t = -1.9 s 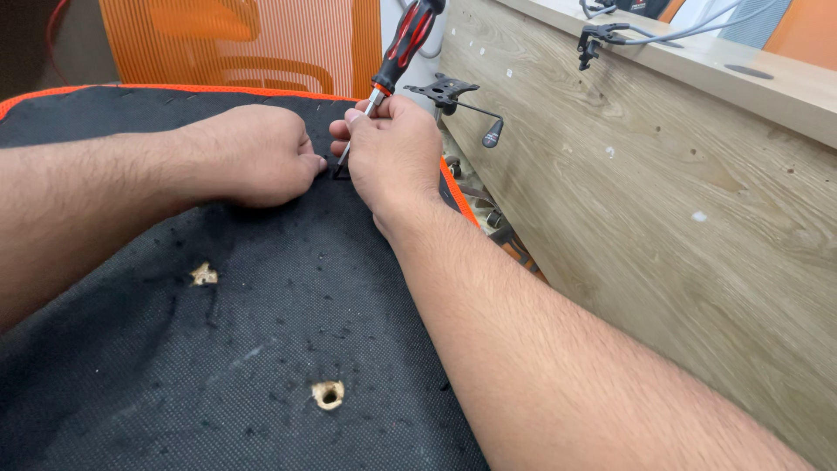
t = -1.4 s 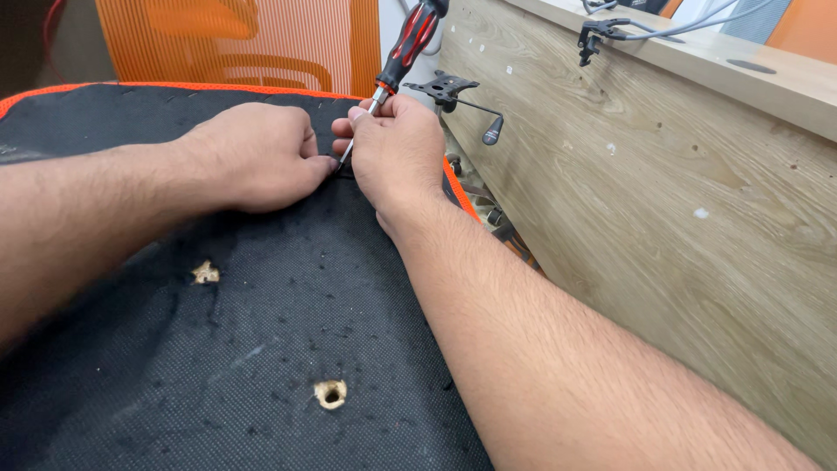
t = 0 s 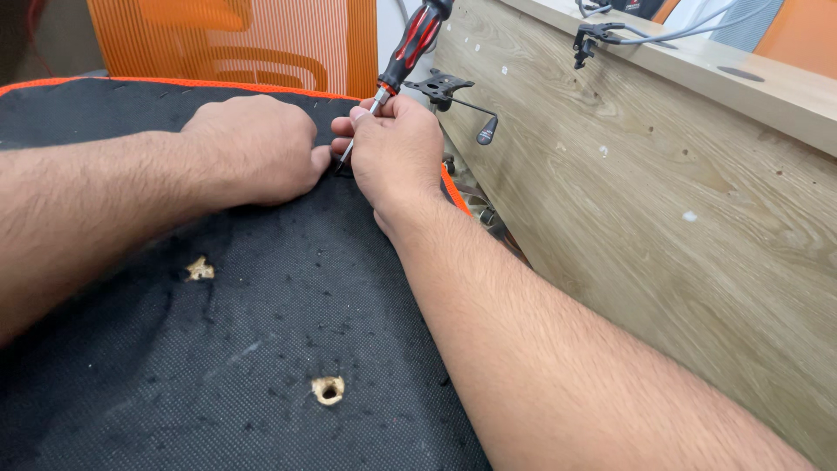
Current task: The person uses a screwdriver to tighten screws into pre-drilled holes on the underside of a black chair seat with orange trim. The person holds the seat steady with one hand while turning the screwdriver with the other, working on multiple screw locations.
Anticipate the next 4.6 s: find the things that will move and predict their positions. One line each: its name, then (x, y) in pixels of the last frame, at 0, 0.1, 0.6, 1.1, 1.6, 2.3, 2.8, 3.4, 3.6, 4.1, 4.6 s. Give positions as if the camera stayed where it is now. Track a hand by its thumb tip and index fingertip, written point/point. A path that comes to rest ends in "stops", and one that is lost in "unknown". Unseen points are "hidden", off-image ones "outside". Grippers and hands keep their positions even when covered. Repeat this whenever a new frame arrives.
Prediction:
red and black screwdriver: (390, 81) (389, 81) (394, 80) (394, 79) (393, 77) (400, 76) (412, 62) (371, 46) (348, 45) (332, 38) (331, 37)
left hand: (325, 158)/(285, 167) (325, 160)/(286, 165) (319, 161)/(282, 170) (314, 164)/(299, 154) (322, 156)/(278, 167) (323, 140)/(295, 144) (322, 161)/(299, 156) (320, 159)/(298, 157) (317, 153)/(300, 147) (309, 151)/(302, 150) (310, 152)/(305, 148)
right hand: (358, 108)/(354, 113) (357, 109)/(354, 113) (361, 109)/(357, 111) (360, 109)/(358, 112) (360, 106)/(356, 109) (366, 103)/(359, 105) (381, 88)/(378, 84) (344, 82)/(342, 80) (330, 85)/(328, 81) (313, 80)/(312, 74) (314, 75)/(314, 69)

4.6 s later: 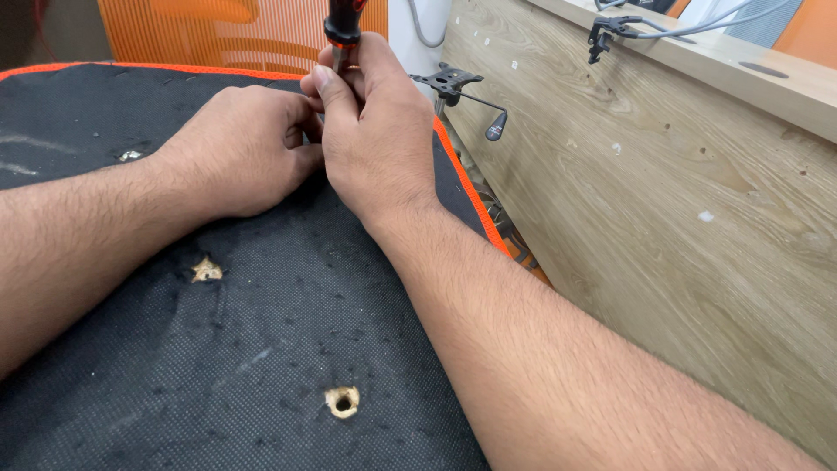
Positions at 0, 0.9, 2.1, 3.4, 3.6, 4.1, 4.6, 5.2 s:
red and black screwdriver: (343, 29) (376, 28) (346, 26) (333, 23) (345, 29) (337, 27) (350, 26) (340, 30)
left hand: (319, 148)/(313, 143) (324, 151)/(308, 142) (314, 153)/(317, 134) (313, 151)/(313, 113) stops
right hand: (324, 69)/(325, 62) (348, 67)/(349, 66) (321, 69)/(330, 86) (311, 81)/(337, 99) (315, 64)/(323, 80) (311, 81)/(338, 93) (323, 67)/(325, 77) (300, 51)/(302, 65)

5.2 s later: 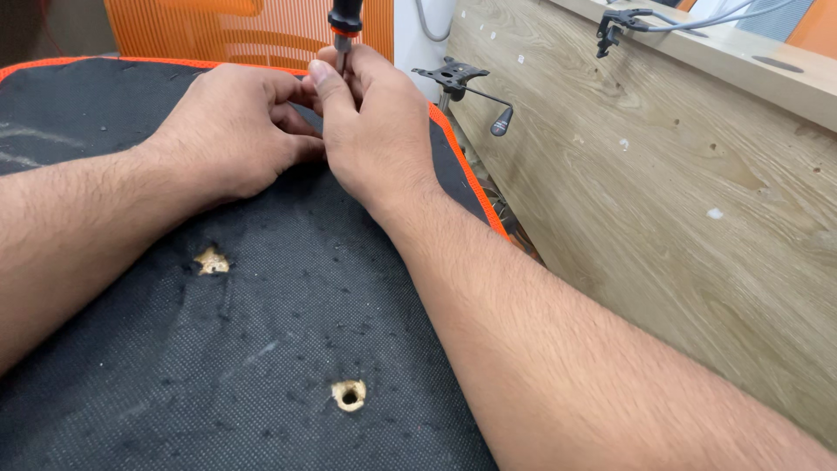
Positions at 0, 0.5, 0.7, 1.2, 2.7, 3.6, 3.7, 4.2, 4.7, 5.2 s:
red and black screwdriver: (345, 22) (349, 28) (363, 26) (341, 26) (359, 33) (342, 31) (352, 31) (345, 31) (354, 32) (343, 37)
right hand: (305, 42)/(307, 57) (323, 76)/(347, 93) (326, 53)/(331, 55) (321, 78)/(345, 90) (325, 66)/(332, 71) (325, 80)/(346, 92) (327, 72)/(333, 84) (321, 87)/(328, 79) (330, 90)/(341, 88) (323, 90)/(337, 94)

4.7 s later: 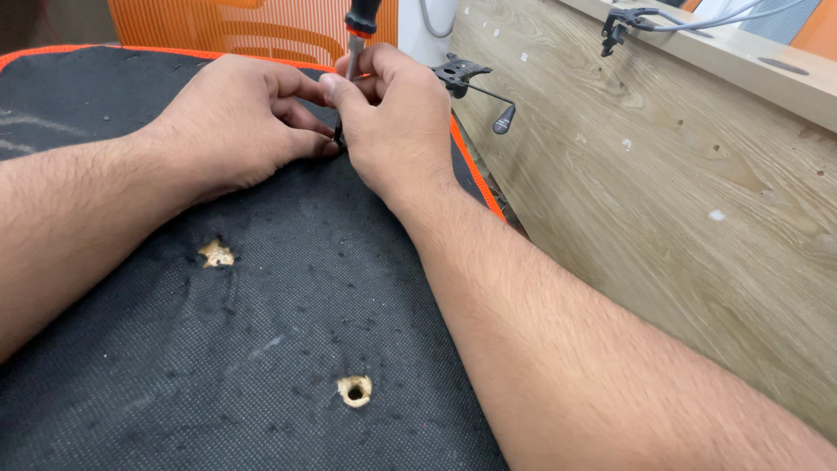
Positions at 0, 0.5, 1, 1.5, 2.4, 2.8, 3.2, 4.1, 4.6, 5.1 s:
red and black screwdriver: (361, 22) (350, 27) (362, 29) (385, 29) (363, 24) (353, 24) (354, 25) (358, 25) (371, 31) (378, 31)
left hand: (320, 143)/(329, 106) (316, 142)/(328, 109) (318, 141)/(329, 107) (322, 123)/(327, 102) (320, 142)/(328, 113) (318, 142)/(326, 112) (317, 142)/(326, 106) (317, 145)/(328, 109) (321, 147)/(325, 110) (325, 144)/(329, 107)
right hand: (335, 81)/(346, 79) (329, 81)/(342, 85) (337, 74)/(345, 76) (351, 63)/(354, 67) (331, 62)/(358, 80) (331, 66)/(347, 83) (337, 77)/(354, 94) (333, 75)/(349, 82) (341, 77)/(360, 91) (345, 59)/(343, 61)

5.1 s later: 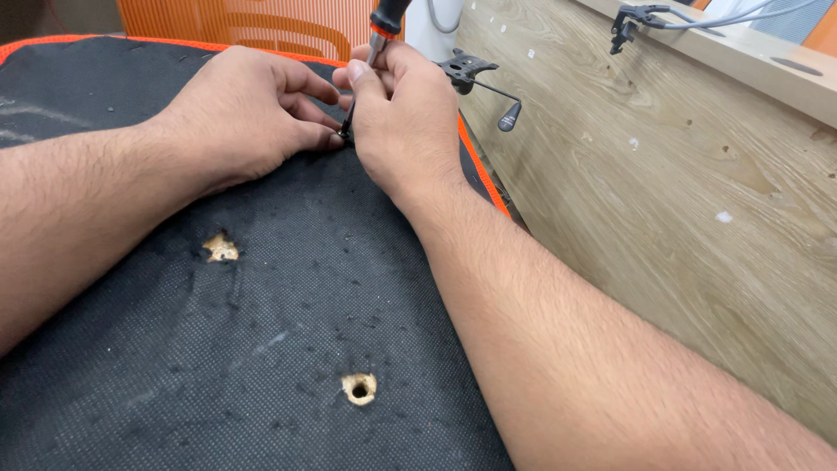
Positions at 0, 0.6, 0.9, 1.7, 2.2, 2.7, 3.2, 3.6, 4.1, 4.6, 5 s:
red and black screwdriver: (386, 22) (370, 19) (375, 24) (367, 20) (374, 20) (368, 18) (382, 16) (435, 47) (384, 31) (375, 18) (370, 14)
left hand: (330, 137)/(335, 99) (327, 141)/(334, 104) (325, 136)/(336, 104) (322, 133)/(335, 107) (321, 133)/(329, 108) (321, 133)/(336, 104) (318, 137)/(330, 100) (306, 143)/(298, 107) (298, 159)/(278, 136) (332, 177)/(325, 142) (333, 180)/(329, 143)
right hand: (352, 50)/(350, 52) (345, 69)/(361, 87) (342, 62)/(340, 79) (340, 62)/(340, 85) (344, 64)/(342, 85) (345, 67)/(337, 78) (356, 66)/(356, 69) (386, 69)/(383, 73) (346, 74)/(351, 81) (346, 65)/(349, 70) (341, 64)/(347, 72)

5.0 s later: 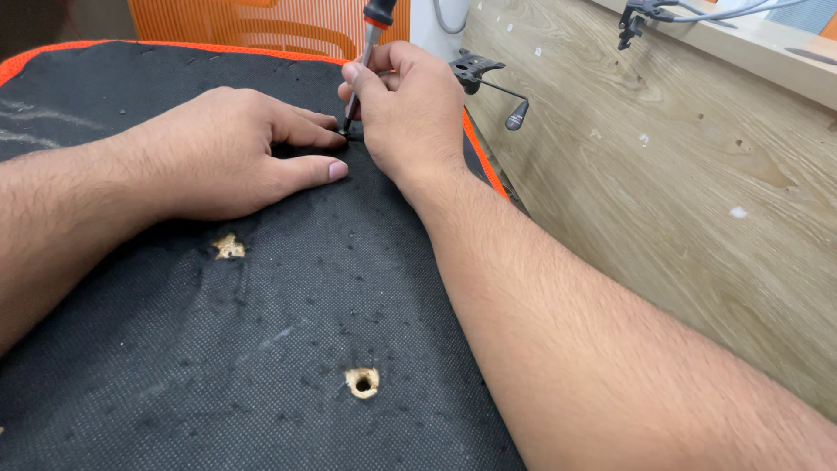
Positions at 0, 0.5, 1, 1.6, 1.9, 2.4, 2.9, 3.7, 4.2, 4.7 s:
left hand: (342, 179)/(338, 142) (342, 177)/(338, 147) (344, 179)/(340, 147) (342, 177)/(338, 144) (342, 176)/(338, 146) (342, 174)/(338, 144) (340, 173)/(336, 142) (334, 168)/(321, 134) (324, 167)/(307, 131) (261, 176)/(270, 148)
right hand: (350, 64)/(355, 72) (338, 67)/(356, 74) (341, 68)/(352, 77) (344, 57)/(343, 71) (337, 64)/(345, 82) (338, 59)/(344, 77) (340, 64)/(350, 77) (340, 83)/(369, 80) (348, 62)/(344, 67) (340, 77)/(353, 90)

